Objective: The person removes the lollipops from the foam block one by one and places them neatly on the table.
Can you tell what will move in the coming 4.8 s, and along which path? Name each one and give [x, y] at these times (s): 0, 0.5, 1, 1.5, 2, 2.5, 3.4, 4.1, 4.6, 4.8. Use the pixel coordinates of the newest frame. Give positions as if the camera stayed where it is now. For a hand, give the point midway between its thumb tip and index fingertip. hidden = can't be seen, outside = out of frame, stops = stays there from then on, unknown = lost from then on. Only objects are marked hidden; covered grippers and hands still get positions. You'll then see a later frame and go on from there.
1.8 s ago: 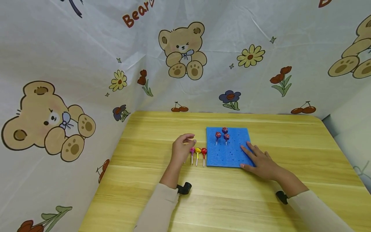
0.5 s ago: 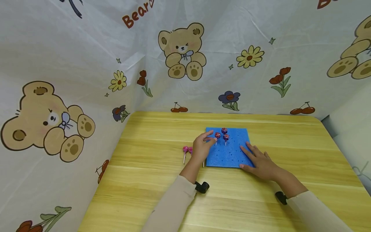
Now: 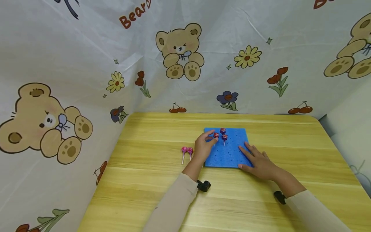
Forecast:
purple lollipop: [216, 137] [216, 137] [215, 136] [214, 136] [207, 137] [198, 138] [179, 144] [178, 151] stops
left hand: [219, 134] [220, 135] [219, 134] [217, 133] [211, 135] [202, 137] [183, 140] [182, 148] stops

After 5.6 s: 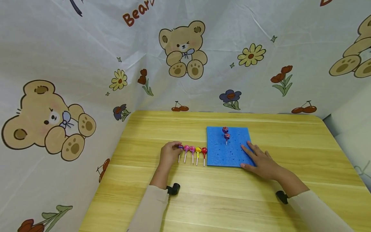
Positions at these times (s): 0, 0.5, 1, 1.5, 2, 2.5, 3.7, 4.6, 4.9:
left hand: [184, 147] [183, 143] [186, 138] [195, 136] [204, 138] [214, 139] [229, 136] [232, 138] [232, 138]

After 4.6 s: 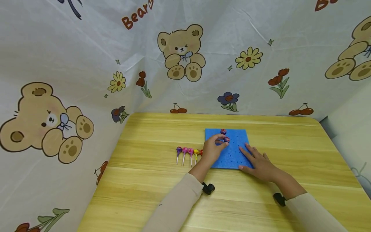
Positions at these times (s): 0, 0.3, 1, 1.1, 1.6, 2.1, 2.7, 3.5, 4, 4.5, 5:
purple lollipop: [227, 140] [227, 140] [228, 139] [228, 139] [225, 139] [217, 140] [203, 141] [185, 143] [176, 144] [172, 147] [172, 149]
left hand: [230, 139] [230, 140] [232, 137] [232, 137] [229, 138] [221, 139] [207, 140] [189, 140] [180, 141] [176, 145] [176, 148]

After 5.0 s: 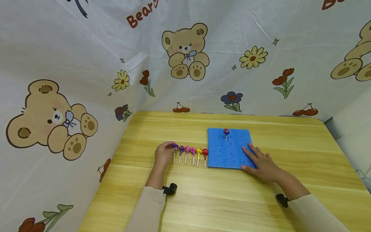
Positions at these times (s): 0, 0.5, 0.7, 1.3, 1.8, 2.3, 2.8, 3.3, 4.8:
left hand: [179, 147] [179, 147] [179, 147] [178, 146] [176, 143] [178, 139] [184, 138] [191, 137] [216, 135]

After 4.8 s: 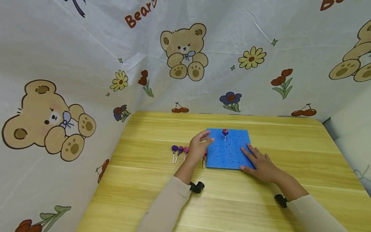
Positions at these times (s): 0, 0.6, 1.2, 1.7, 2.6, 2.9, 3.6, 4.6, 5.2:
purple lollipop: [225, 133] [225, 133] [225, 132] [226, 132] [226, 130] [222, 131] [210, 132] [184, 140] [172, 142]
left hand: [215, 135] [223, 133] [229, 132] [230, 132] [231, 129] [226, 129] [214, 130] [188, 136] [176, 140]

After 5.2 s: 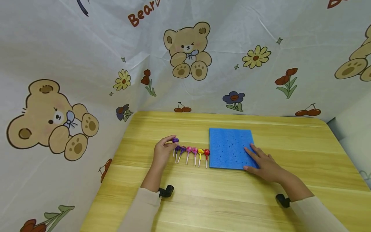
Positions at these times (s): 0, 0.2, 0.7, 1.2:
purple lollipop: [175, 142] [172, 145] [170, 149] [171, 149]
left hand: [179, 140] [176, 142] [173, 147] [174, 147]

